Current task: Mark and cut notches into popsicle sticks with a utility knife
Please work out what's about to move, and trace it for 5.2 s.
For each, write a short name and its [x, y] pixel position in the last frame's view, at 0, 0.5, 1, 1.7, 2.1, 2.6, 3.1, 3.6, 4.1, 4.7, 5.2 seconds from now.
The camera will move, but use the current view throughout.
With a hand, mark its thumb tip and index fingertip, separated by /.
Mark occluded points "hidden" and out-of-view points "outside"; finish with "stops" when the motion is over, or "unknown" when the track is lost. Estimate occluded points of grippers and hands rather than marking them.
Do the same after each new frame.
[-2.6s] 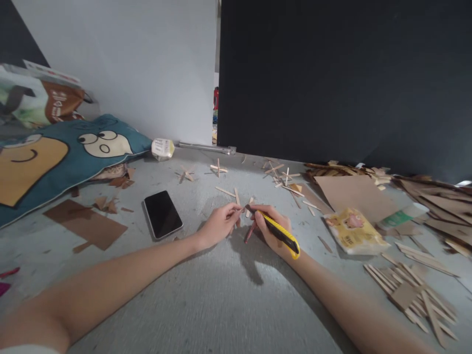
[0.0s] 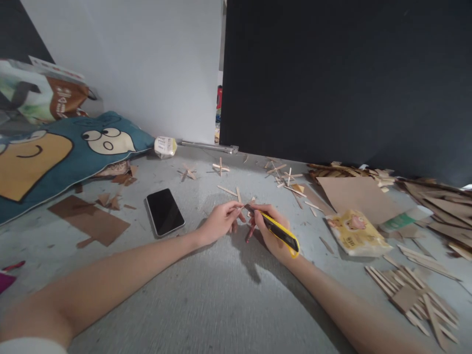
yellow and black utility knife: [276, 227] [276, 228] [275, 229] [273, 228] [270, 231] [287, 215] [281, 222] [267, 233] [285, 218] [275, 229] [264, 240]
right hand: [254, 211]/[250, 209] [254, 211]/[250, 210] [252, 213]/[247, 211] [253, 212]/[248, 210] [249, 216]/[244, 214] [267, 202]/[260, 204] [256, 206]/[252, 208] [249, 217]/[243, 215] [264, 205]/[257, 206] [253, 214]/[249, 211] [249, 224]/[240, 219]

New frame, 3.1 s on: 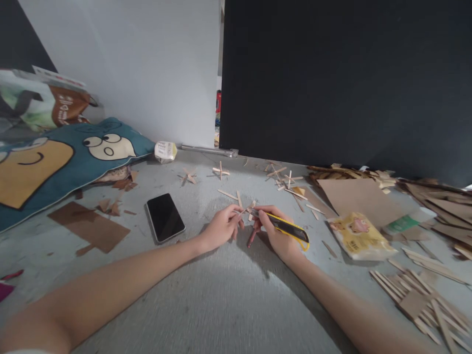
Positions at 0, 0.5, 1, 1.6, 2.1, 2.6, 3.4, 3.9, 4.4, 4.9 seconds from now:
yellow and black utility knife: [283, 226] [269, 237] [287, 222] [277, 234] [267, 245] [287, 226] [279, 243] [282, 238] [289, 221] [290, 222]
right hand: [257, 210]/[253, 212] [250, 222]/[245, 219] [265, 209]/[259, 210] [255, 218]/[250, 215] [251, 228]/[241, 224] [261, 212]/[255, 212] [257, 226]/[253, 219] [260, 220]/[262, 215] [266, 206]/[266, 205] [268, 209]/[263, 212]

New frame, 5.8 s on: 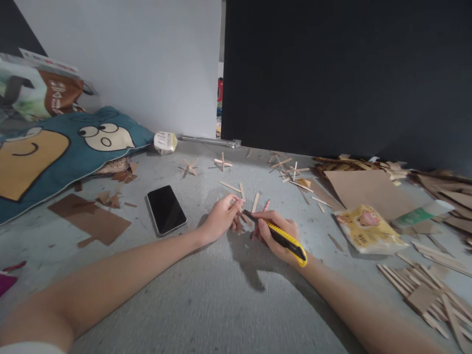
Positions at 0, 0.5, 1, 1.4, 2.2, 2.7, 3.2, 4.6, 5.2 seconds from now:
wooden popsicle stick: [241, 211] [242, 210] [242, 206] [243, 203] [242, 202] [243, 203] [243, 202] [249, 203] [247, 206]
left hand: [246, 199]/[241, 208] [245, 198]/[243, 204] [243, 198]/[243, 207] [249, 215]/[247, 202] [250, 215]/[250, 204] [250, 216]/[249, 205] [251, 218]/[250, 206] [248, 210]/[250, 201] [248, 213]/[251, 206]
right hand: [259, 221]/[252, 219] [256, 226]/[248, 220] [255, 224]/[247, 217] [257, 219]/[251, 214] [256, 216]/[251, 215] [255, 217]/[249, 215] [256, 217]/[249, 216] [261, 212]/[254, 211] [263, 213]/[257, 215]

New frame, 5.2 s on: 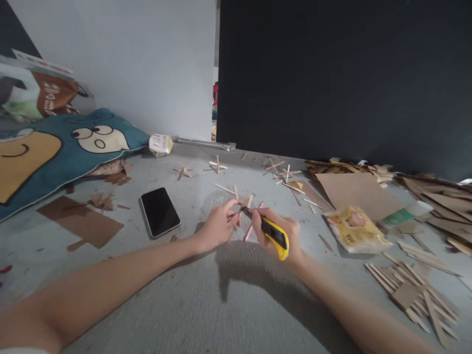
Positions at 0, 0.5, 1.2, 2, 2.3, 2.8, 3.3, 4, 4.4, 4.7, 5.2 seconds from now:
yellow and black utility knife: [269, 230] [282, 227] [265, 233] [260, 236] [264, 236] [265, 234] [265, 234] [265, 236] [263, 237] [265, 237] [268, 231]
right hand: [255, 215]/[249, 218] [265, 211]/[259, 210] [249, 222]/[249, 217] [247, 226]/[244, 225] [247, 225]/[247, 224] [247, 221]/[247, 222] [246, 221]/[247, 221] [246, 222]/[247, 222] [245, 224]/[246, 223] [245, 222]/[247, 223] [246, 218]/[248, 219]

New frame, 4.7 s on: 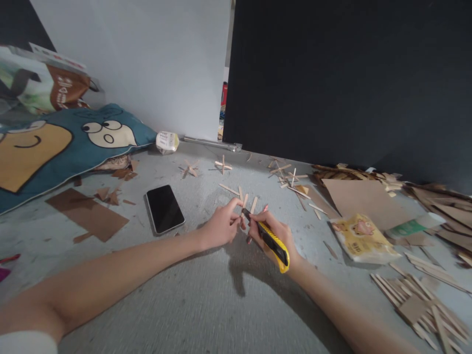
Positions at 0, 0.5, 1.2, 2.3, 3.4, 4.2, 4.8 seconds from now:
yellow and black utility knife: [270, 240] [273, 234] [321, 213] [289, 218] [300, 211] [305, 212] [281, 197]
wooden popsicle stick: [243, 206] [246, 206] [247, 209] [246, 217] [249, 226] stops
left hand: [244, 220]/[245, 213] [246, 218]/[248, 209] [246, 217]/[250, 207] [250, 220]/[251, 213] [246, 232]/[258, 224] [253, 241]/[259, 230] [256, 243]/[256, 212]
right hand: [250, 223]/[252, 225] [251, 220]/[253, 221] [291, 193]/[288, 199] [273, 205]/[271, 205] [284, 197]/[280, 205] [296, 197]/[281, 205] [276, 172]/[279, 189]

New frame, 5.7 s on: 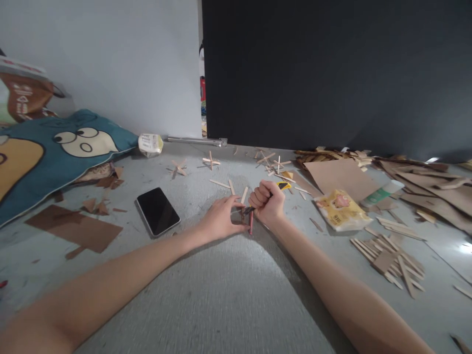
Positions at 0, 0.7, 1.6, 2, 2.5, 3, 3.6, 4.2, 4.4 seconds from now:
left hand: [249, 229]/[245, 198] [248, 230]/[245, 199] [251, 230]/[247, 204] [249, 230]/[245, 202] [249, 229]/[245, 201] [249, 229]/[246, 201] [249, 229]/[243, 201] [247, 227]/[245, 205] [248, 230]/[245, 208]
right hand: [260, 181]/[270, 197] [251, 187]/[264, 203] [245, 187]/[259, 201] [249, 188]/[260, 204] [253, 188]/[262, 204] [252, 188]/[262, 205] [249, 193]/[261, 206] stops

